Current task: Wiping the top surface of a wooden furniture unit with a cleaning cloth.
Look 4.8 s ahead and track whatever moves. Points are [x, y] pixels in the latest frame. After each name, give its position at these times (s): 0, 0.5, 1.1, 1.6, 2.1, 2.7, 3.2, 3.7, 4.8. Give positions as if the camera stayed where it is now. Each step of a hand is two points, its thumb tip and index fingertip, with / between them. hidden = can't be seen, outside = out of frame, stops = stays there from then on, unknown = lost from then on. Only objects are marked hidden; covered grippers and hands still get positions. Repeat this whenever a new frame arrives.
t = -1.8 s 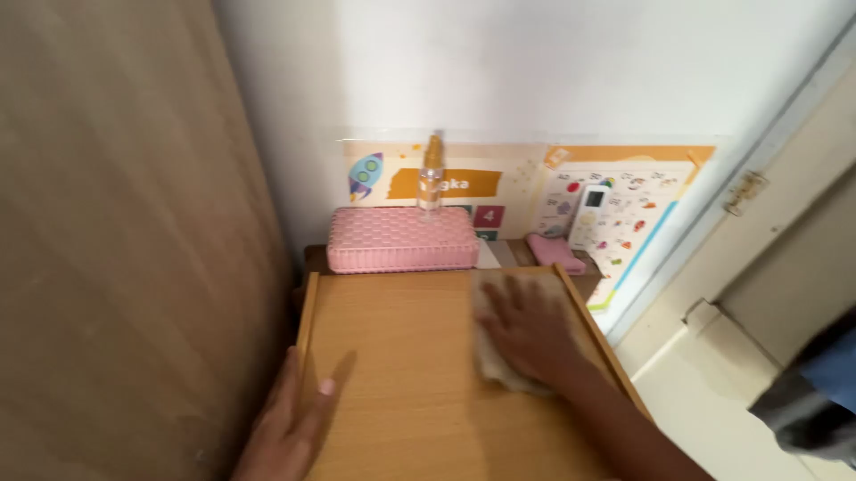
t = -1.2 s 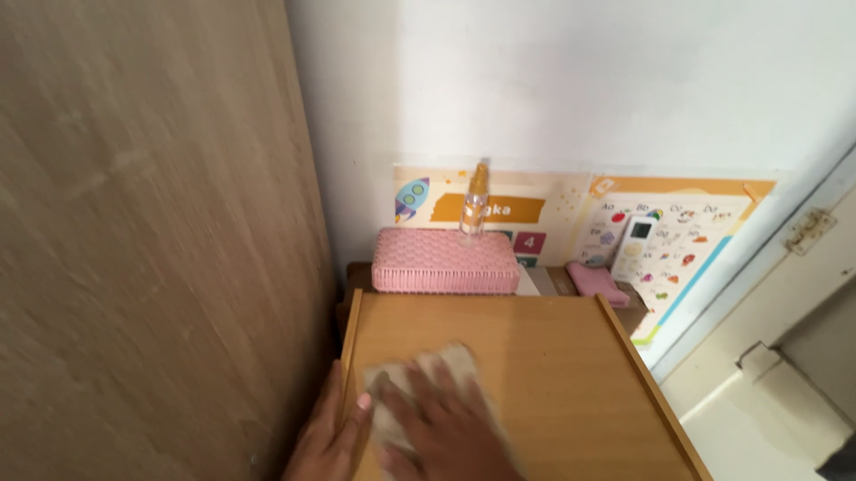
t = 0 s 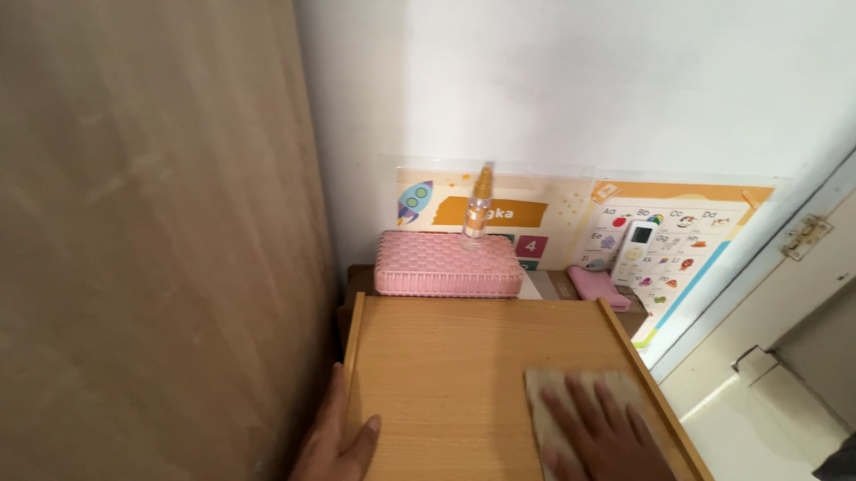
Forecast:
beige cleaning cloth: [591, 428] [608, 418] [581, 387] [389, 424] [368, 394] [365, 441] [417, 422] [581, 411] [583, 367]
left hand: [375, 419]/[336, 365] [402, 438]/[405, 400] [350, 430]/[328, 379] [285, 432]/[335, 408] [290, 446]/[337, 415] unknown
right hand: [554, 446]/[553, 385] [569, 449]/[571, 389] [538, 406]/[528, 347] [343, 446]/[351, 385] [320, 374]/[342, 326] [320, 444]/[343, 375] [368, 430]/[386, 372] [531, 406]/[533, 354] [539, 353]/[546, 314]

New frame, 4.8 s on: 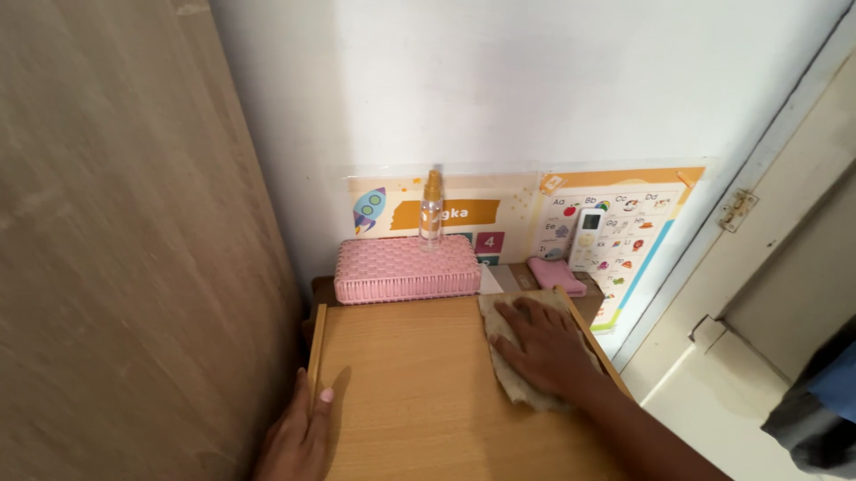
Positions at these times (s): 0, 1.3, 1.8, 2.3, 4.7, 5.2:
beige cleaning cloth: [535, 350] [551, 384] [542, 369] [555, 374] [576, 426] [569, 378]
left hand: [325, 392]/[302, 374] [329, 424]/[311, 395] unknown
right hand: [493, 342]/[499, 304] [509, 387]/[513, 337] [499, 371]/[509, 325] [511, 375]/[518, 324] unknown

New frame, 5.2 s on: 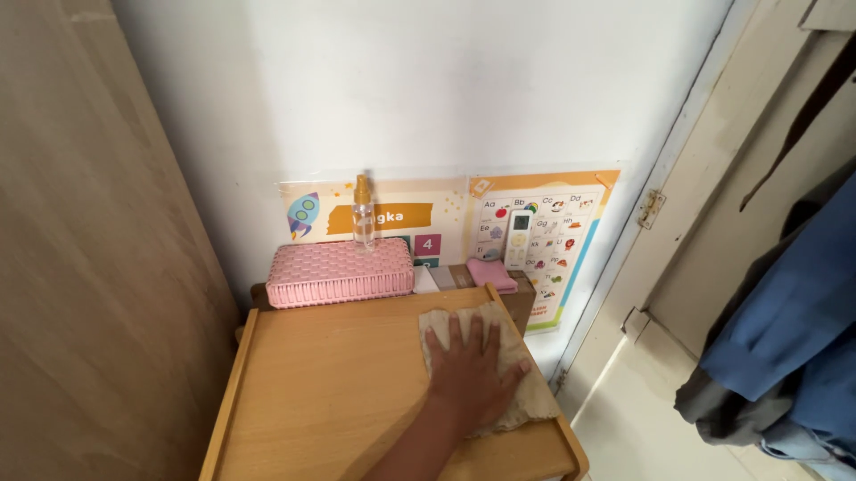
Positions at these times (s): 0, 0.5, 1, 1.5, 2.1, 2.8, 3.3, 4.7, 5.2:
beige cleaning cloth: [484, 367] [493, 335] [486, 346] [481, 325] [489, 352] [486, 372] [374, 411] [453, 403] [344, 408]
left hand: [525, 364]/[492, 322] [536, 333]/[499, 295] [488, 324]/[470, 290] [329, 338]/[313, 311] [324, 338]/[310, 317] [327, 339]/[307, 308] [304, 319]/[304, 312] [264, 298]/[273, 311] [268, 300]/[271, 308]

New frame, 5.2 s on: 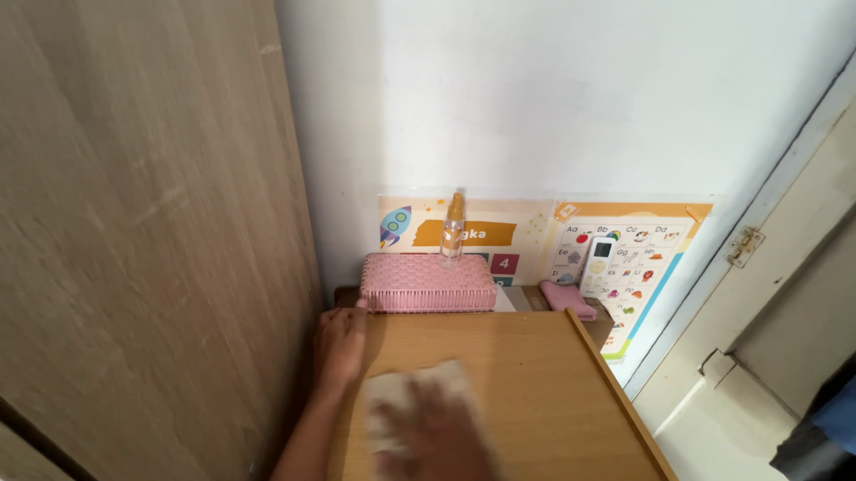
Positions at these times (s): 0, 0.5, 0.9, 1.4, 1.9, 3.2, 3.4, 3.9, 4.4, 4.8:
beige cleaning cloth: [425, 421] [465, 373] [392, 366] [503, 373] [407, 438] [577, 444] [458, 457] [478, 472] outside outside
left hand: [361, 307]/[358, 314] [342, 299]/[357, 314] [313, 297]/[339, 304] [348, 306]/[355, 314] [355, 305]/[361, 319] [361, 305]/[367, 320] [362, 303]/[366, 316] [356, 302]/[361, 307] [347, 312]/[352, 326] [337, 386]/[339, 369]
right hand: [415, 467]/[419, 423] [427, 359]/[446, 327] [353, 355]/[356, 325] [470, 363]/[469, 331] [366, 441]/[377, 390] [515, 443]/[520, 392] [471, 466]/[468, 420] outside outside outside

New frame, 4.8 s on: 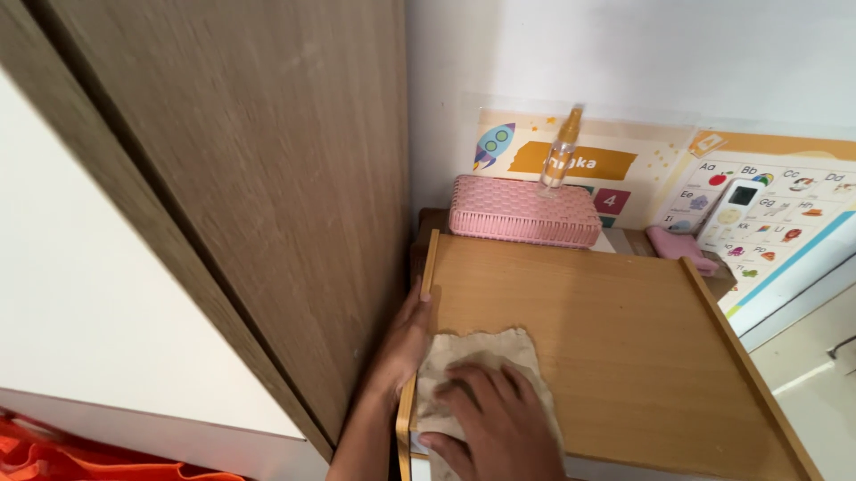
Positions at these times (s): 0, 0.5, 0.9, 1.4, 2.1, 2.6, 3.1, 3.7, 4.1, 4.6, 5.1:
beige cleaning cloth: [481, 394] [481, 398] [634, 421] [560, 406] [646, 421] [616, 415] [663, 364] [759, 446] [762, 454] [784, 468] outside
left hand: [423, 292]/[422, 278] [417, 292]/[418, 283] [421, 295]/[419, 283] [424, 298]/[419, 284] [447, 263]/[423, 258] [444, 261]/[420, 263] [439, 258]/[421, 256] [444, 250]/[419, 252] [445, 250]/[419, 255] stops
right hand: [429, 443]/[448, 400] [415, 445]/[446, 397] [567, 464]/[590, 417] [509, 458]/[528, 410] [603, 472]/[615, 423] [561, 446]/[585, 408] [618, 351]/[643, 309] [730, 406]/[745, 369] [752, 400]/[764, 379] [742, 396]/[763, 373] [745, 394]/[759, 391]

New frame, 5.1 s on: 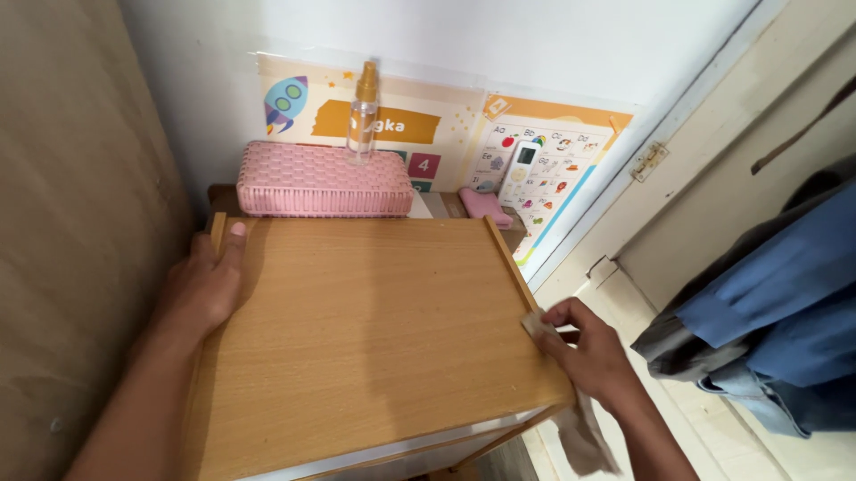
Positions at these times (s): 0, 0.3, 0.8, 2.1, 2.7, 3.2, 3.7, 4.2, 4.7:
right hand: [536, 330]/[546, 324] [537, 356]/[562, 333] [551, 362]/[574, 368] [550, 366]/[571, 367] [547, 354]/[565, 358] [547, 359]/[569, 364] [555, 381]/[580, 382] [549, 373]/[569, 368] [554, 381]/[580, 371]

